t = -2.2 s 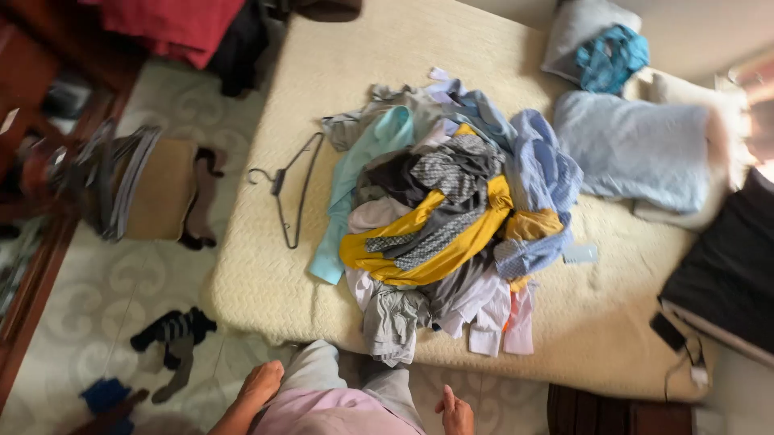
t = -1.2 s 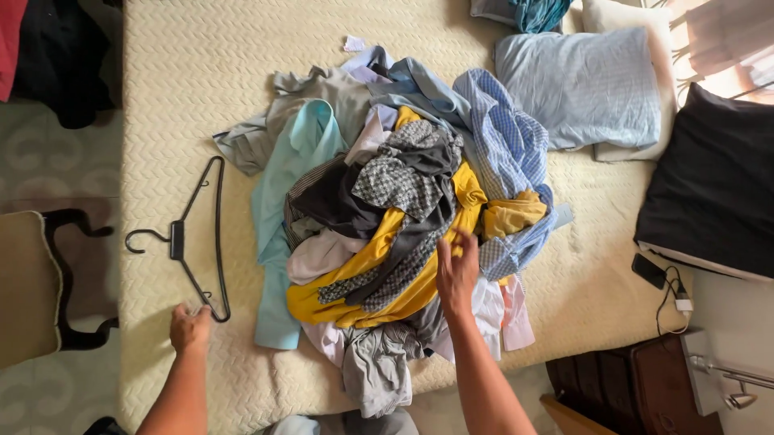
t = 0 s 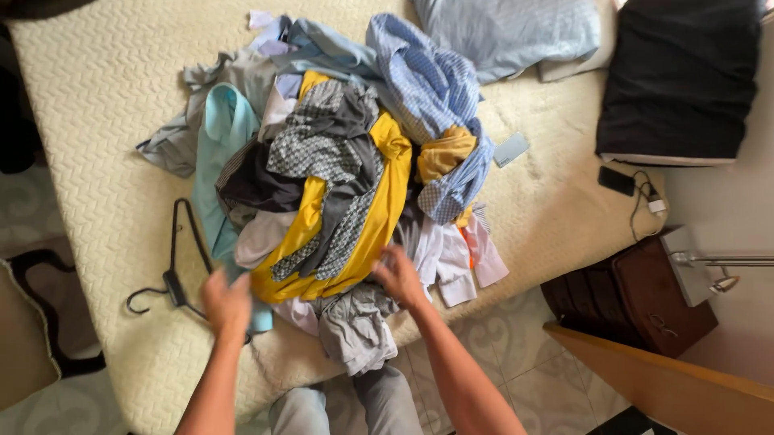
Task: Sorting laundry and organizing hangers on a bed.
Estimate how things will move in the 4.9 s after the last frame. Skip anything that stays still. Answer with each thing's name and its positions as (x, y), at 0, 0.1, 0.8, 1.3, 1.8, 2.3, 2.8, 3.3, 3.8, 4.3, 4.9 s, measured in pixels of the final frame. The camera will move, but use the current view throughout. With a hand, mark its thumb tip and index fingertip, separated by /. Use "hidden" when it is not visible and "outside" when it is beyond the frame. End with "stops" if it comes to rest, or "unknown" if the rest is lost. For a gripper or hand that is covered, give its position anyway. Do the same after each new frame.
bundle of yellow and grey checked clothes: (333, 199) (333, 199) (334, 256) (329, 254) (326, 256) (375, 340) stops
left hand: (244, 283)/(220, 271) (298, 236)/(257, 213) (324, 337)/(308, 341) (330, 304)/(317, 288) (305, 353)/(297, 329) (318, 384)/(316, 373) outside/(430, 429) outside outside outside outside
right hand: (370, 266)/(380, 249) (370, 231)/(396, 211) (362, 312)/(363, 297) (344, 306)/(347, 293) (374, 406)/(369, 382) (395, 393)/(391, 375) outside outside outside outside outside

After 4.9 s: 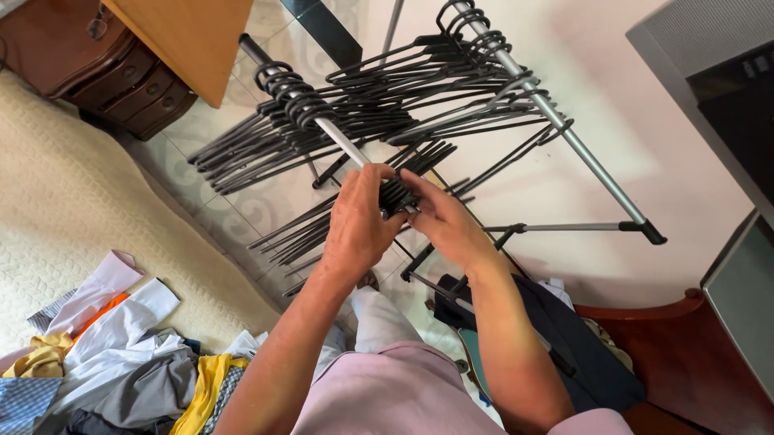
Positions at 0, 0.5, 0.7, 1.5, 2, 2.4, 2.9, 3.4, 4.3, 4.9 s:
thick bunch of black hangers: (369, 208) (373, 212) (351, 228) (232, 323) (153, 399) (147, 366) (111, 300) (64, 296) outside outside
left hand: (401, 217)/(391, 173) (388, 214)/(377, 171) (363, 234)/(350, 196) (241, 293)/(213, 298) (213, 379)/(114, 392) (240, 387)/(204, 394) (216, 326)/(216, 339) (175, 316)/(170, 324) (55, 265)/outside (79, 269)/(33, 295)
right hand: (410, 217)/(399, 171) (428, 205)/(405, 170) (427, 195)/(419, 165) (230, 288)/(215, 305) (151, 388)/(148, 392) (115, 407)/(108, 404) (90, 357)/(88, 338) (71, 331)/(76, 309) outside outside

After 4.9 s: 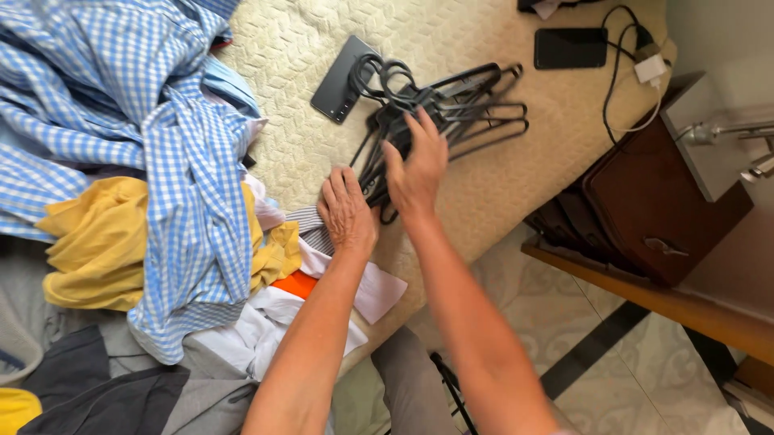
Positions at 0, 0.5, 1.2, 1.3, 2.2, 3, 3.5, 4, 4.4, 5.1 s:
thick bunch of black hangers: (417, 121) (410, 106) (407, 70) (405, 71) (456, 416) stops
left hand: (375, 208)/(345, 167) (379, 213)/(356, 176) (361, 136)/(346, 107) (367, 144)/(344, 101) (372, 273)/(363, 247) outside outside outside outside outside
right hand: (387, 141)/(412, 116) (380, 161)/(391, 135) (373, 129)/(382, 99) (377, 140)/(388, 111) (386, 345)/(401, 314) outside outside outside outside outside

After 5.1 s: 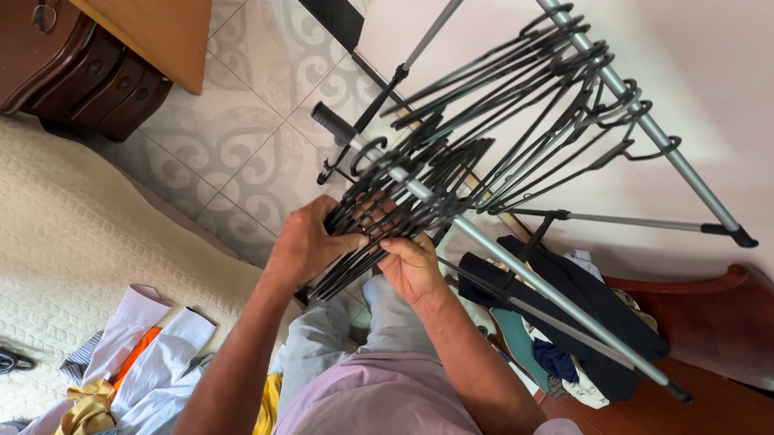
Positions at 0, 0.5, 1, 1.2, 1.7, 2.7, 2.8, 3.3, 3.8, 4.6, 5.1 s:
bunch of black hangers: (405, 217) (417, 231) (416, 227) (416, 226) (416, 223) (446, 221) (445, 225) (424, 227) (414, 202) (387, 265) (338, 274)
small bunch of black hangers: (369, 187) (360, 183) (346, 200) (347, 203) (347, 202) (336, 176) stops
left hand: (368, 246)/(343, 224) (355, 230)/(336, 227) (363, 234)/(338, 237) (363, 234)/(338, 239) (359, 229)/(338, 237) (450, 272)/(426, 230) (451, 259)/(435, 230) (451, 239)/(439, 227) (425, 226)/(413, 226) (387, 285)/(374, 285) (350, 293)/(336, 295)
right hand: (383, 244)/(383, 210) (399, 240)/(395, 202) (397, 238)/(396, 209) (397, 239)/(397, 210) (397, 237)/(396, 208) (399, 256)/(396, 224) (400, 256)/(397, 231) (413, 251)/(403, 237) (442, 259)/(419, 218) (460, 217)/(448, 211) (404, 284)/(394, 291)

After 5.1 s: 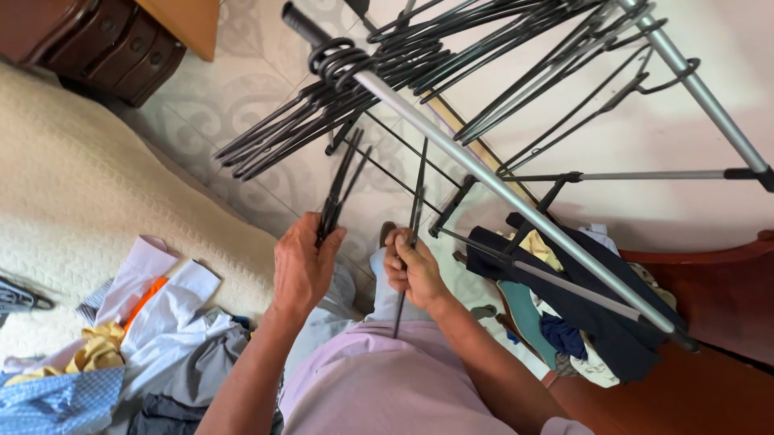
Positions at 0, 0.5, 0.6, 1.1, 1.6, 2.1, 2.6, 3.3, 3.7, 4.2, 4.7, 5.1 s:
bunch of black hangers: (329, 211) (244, 255) (229, 262) (246, 277) (218, 290) (64, 298) outside outside outside outside outside outside
left hand: (341, 233)/(328, 235) (284, 249)/(273, 251) (281, 255)/(272, 258) (311, 259)/(303, 258) (288, 262)/(281, 264) (210, 262)/(191, 261) (92, 279)/(86, 297) outside (159, 274)/(154, 284) (63, 247)/(61, 251) (68, 249)/(46, 274) (92, 262)/(63, 281)
right hand: (400, 234)/(390, 241) (411, 300)/(416, 301) (414, 298)/(413, 297) (384, 306)/(392, 313) (294, 255)/(301, 235) (218, 246)/(223, 230) (155, 238)/(155, 213) (89, 251)/(118, 256) (82, 229)/(103, 233) (24, 233)/(47, 230) (146, 242)/(152, 221) (168, 269)/(183, 259)

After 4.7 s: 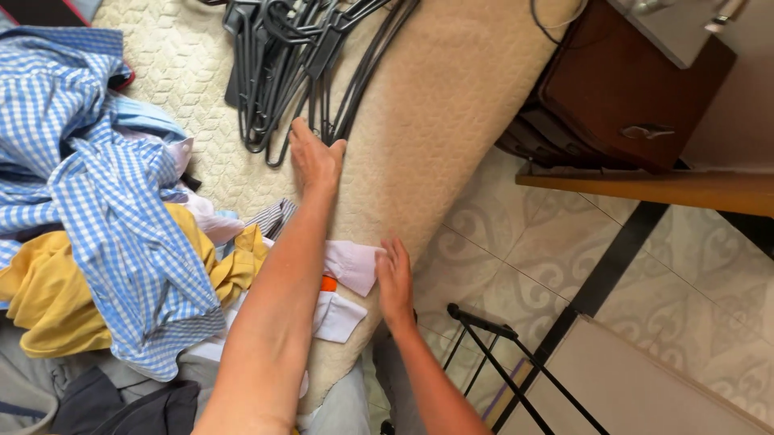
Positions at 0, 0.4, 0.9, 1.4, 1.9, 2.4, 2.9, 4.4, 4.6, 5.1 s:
bunch of black hangers: (336, 60) (534, 345) stops
left hand: (342, 149)/(304, 124) (345, 204)/(318, 182) (537, 419)/(532, 404) outside outside outside outside outside outside outside
right hand: (381, 259)/(396, 239) (393, 370)/(387, 342) outside outside outside outside outside outside outside outside

